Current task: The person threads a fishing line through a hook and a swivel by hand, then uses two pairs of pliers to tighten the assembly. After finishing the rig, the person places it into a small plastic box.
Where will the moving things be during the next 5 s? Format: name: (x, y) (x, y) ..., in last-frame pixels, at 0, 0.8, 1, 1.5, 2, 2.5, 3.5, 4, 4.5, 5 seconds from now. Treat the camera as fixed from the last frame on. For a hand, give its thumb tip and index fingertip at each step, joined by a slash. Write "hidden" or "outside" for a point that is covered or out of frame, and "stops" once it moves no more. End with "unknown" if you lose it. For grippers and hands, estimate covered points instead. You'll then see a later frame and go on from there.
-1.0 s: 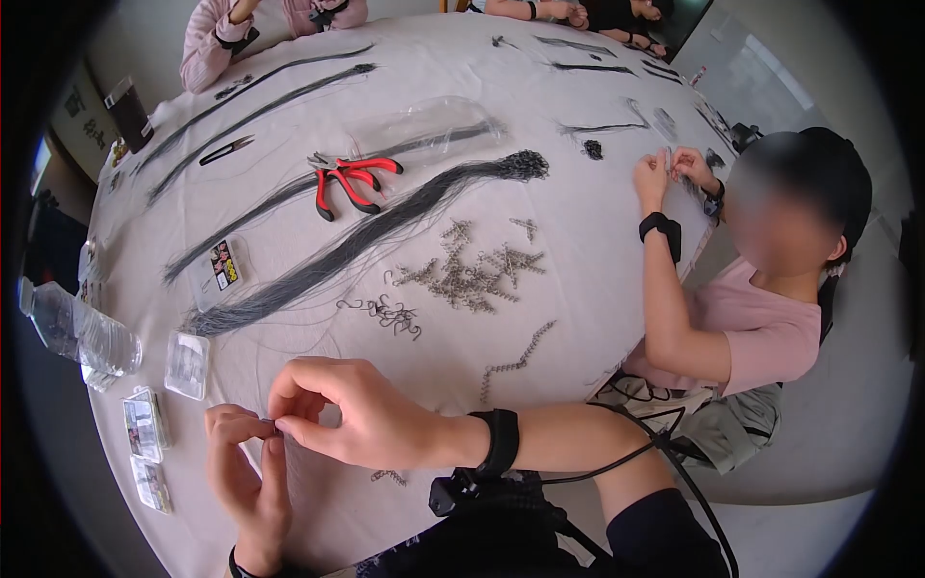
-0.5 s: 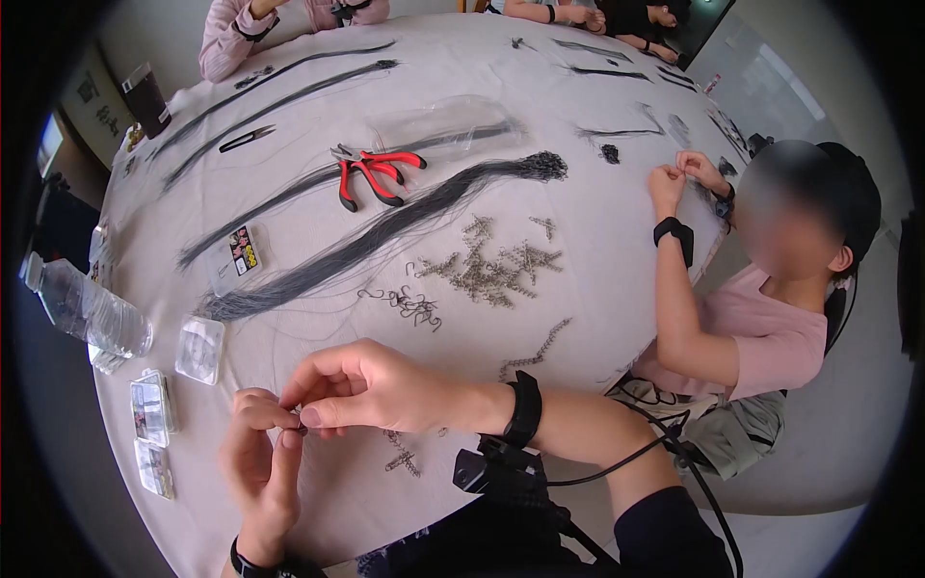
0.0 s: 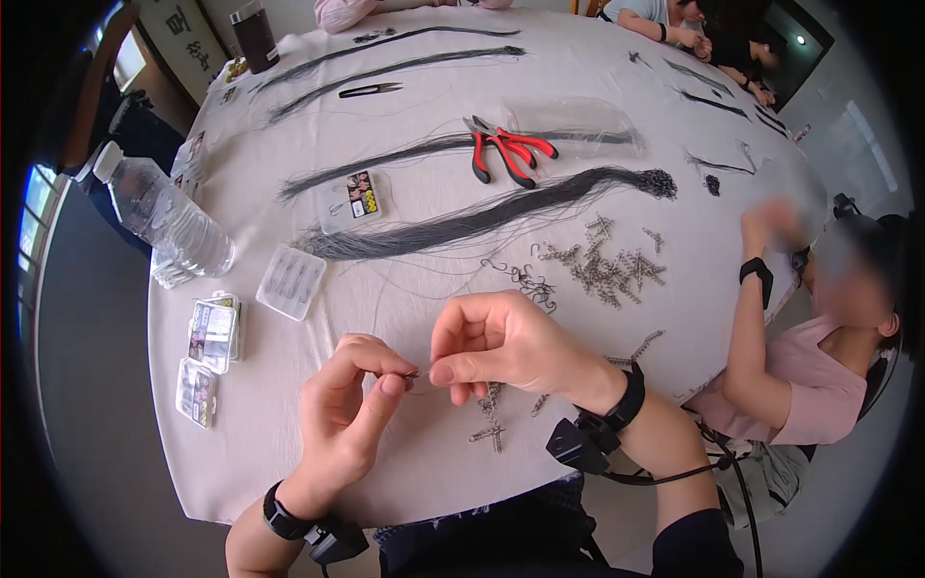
small metal hook and spring swivel assembly: (413, 376) (429, 375) (423, 378) (413, 359) (406, 352) (413, 371) (712, 236) hidden hidden hidden
clear plastic compartment box: (291, 280) (291, 280) (291, 280) (291, 280) (291, 280) (291, 280) (295, 282) (332, 297) (407, 354) (404, 378)
left hand: (400, 379)/(405, 372) (418, 391)/(429, 370) (415, 385)/(427, 374) (397, 365)/(408, 353) (388, 359)/(389, 337) (411, 382)/(389, 340) (319, 318)/(295, 273) (326, 328)/(291, 276) (404, 400)/(367, 318) (359, 326)/(428, 330)
right hand: (436, 378)/(437, 366) (441, 354)/(443, 353) (432, 374)/(437, 367) (448, 335)/(452, 336) (443, 368)/(458, 355) (438, 368)/(436, 360) (704, 248)/(706, 245) (596, 280)/(603, 256) (450, 387)/(413, 308) (444, 425)/(392, 347)

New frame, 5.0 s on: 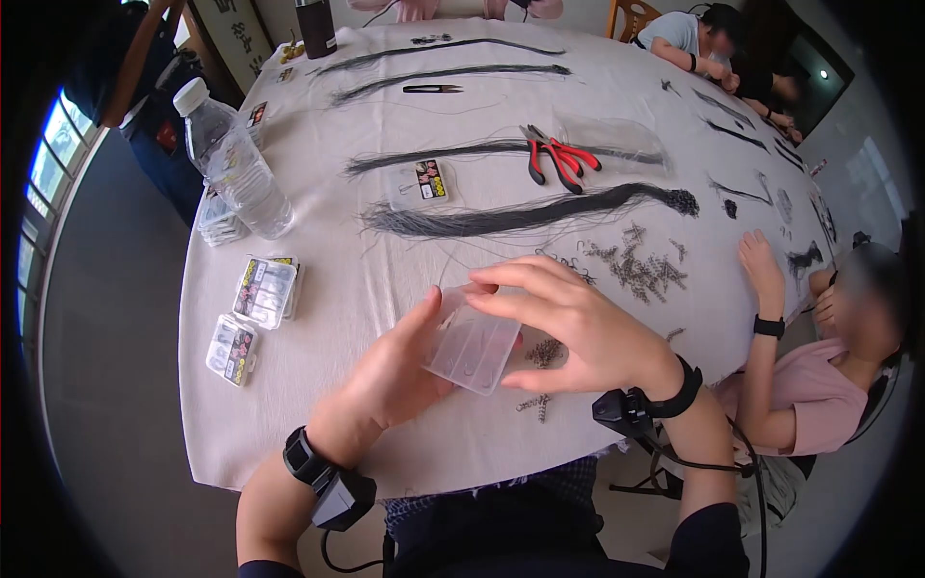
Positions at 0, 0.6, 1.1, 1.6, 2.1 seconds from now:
clear plastic compartment box: (471, 340) (456, 297) (445, 292) (448, 298) (437, 308)
left hand: (439, 285)/(492, 301) (411, 283)/(442, 242) (393, 272)/(459, 258) (387, 272)/(463, 263) (373, 263)/(461, 267)
right hand: (509, 382)/(478, 301) (501, 333)/(462, 275) (488, 347)/(461, 279) (491, 338)/(468, 289) (472, 351)/(456, 307)

